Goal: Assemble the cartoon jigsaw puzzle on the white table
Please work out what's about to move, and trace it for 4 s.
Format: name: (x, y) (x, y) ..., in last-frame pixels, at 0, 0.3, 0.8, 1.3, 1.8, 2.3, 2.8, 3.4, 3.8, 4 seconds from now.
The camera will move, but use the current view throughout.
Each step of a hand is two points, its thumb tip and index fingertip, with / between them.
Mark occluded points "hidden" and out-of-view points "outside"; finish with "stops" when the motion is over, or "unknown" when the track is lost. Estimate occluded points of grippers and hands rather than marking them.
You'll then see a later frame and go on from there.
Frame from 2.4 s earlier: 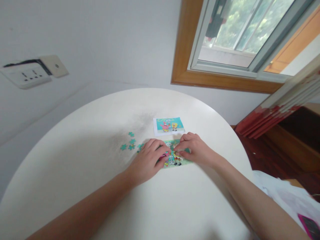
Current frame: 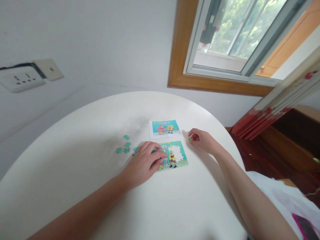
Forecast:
yellow-green jigsaw piece: (190, 140) (189, 140) (177, 148) (176, 151) (174, 152) stops
left hand: (162, 159)/(166, 158) (161, 160)/(166, 158) (162, 160)/(167, 158) (162, 160)/(167, 158) (162, 160)/(167, 158) (162, 160)/(167, 158) (162, 160)/(167, 158) (162, 160)/(167, 157) (142, 146)/(148, 143) (121, 144)/(123, 143)
right hand: (194, 142)/(188, 138) (190, 141)/(187, 140) (177, 147)/(180, 149) (176, 151)/(179, 152) (174, 151)/(178, 151) (177, 150)/(179, 155) (179, 149)/(181, 155) (181, 140)/(180, 146) (179, 142)/(179, 149) (179, 142)/(179, 148)

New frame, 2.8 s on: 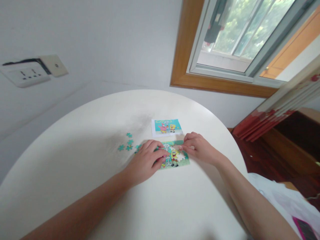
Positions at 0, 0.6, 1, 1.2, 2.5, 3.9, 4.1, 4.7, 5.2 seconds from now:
teal and yellow jigsaw piece: (135, 153) (135, 153) (135, 153) (135, 153) (138, 154) (179, 149) stops
left hand: (163, 158)/(169, 157) (163, 158)/(169, 156) (145, 144)/(150, 141) (124, 141)/(126, 141) (134, 154)/(134, 155) (168, 165)/(177, 156) stops
right hand: (181, 149)/(183, 154) (183, 139)/(182, 145) (181, 141)/(181, 148) (181, 141)/(180, 147) (144, 153)/(138, 153) (181, 148)/(178, 150) (181, 149)/(178, 151) (184, 149)/(181, 150) (185, 149)/(180, 151)

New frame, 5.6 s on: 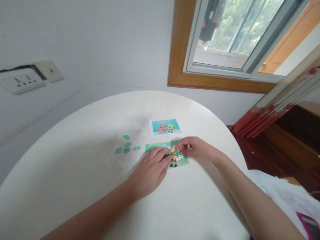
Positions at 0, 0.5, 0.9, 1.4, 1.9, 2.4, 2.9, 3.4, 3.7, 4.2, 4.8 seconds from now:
teal and yellow jigsaw piece: (178, 151) (178, 150) (182, 147) (182, 144) (181, 148) (180, 153) stops
right hand: (184, 153)/(176, 152) (181, 151)/(180, 151) (180, 144)/(180, 144) (181, 143)/(178, 140) (180, 149)/(180, 148) (179, 152)/(178, 153) (179, 154)/(175, 155) (179, 155)/(175, 156) (178, 154)/(175, 156) (180, 151)/(184, 157) (181, 153)/(185, 159)

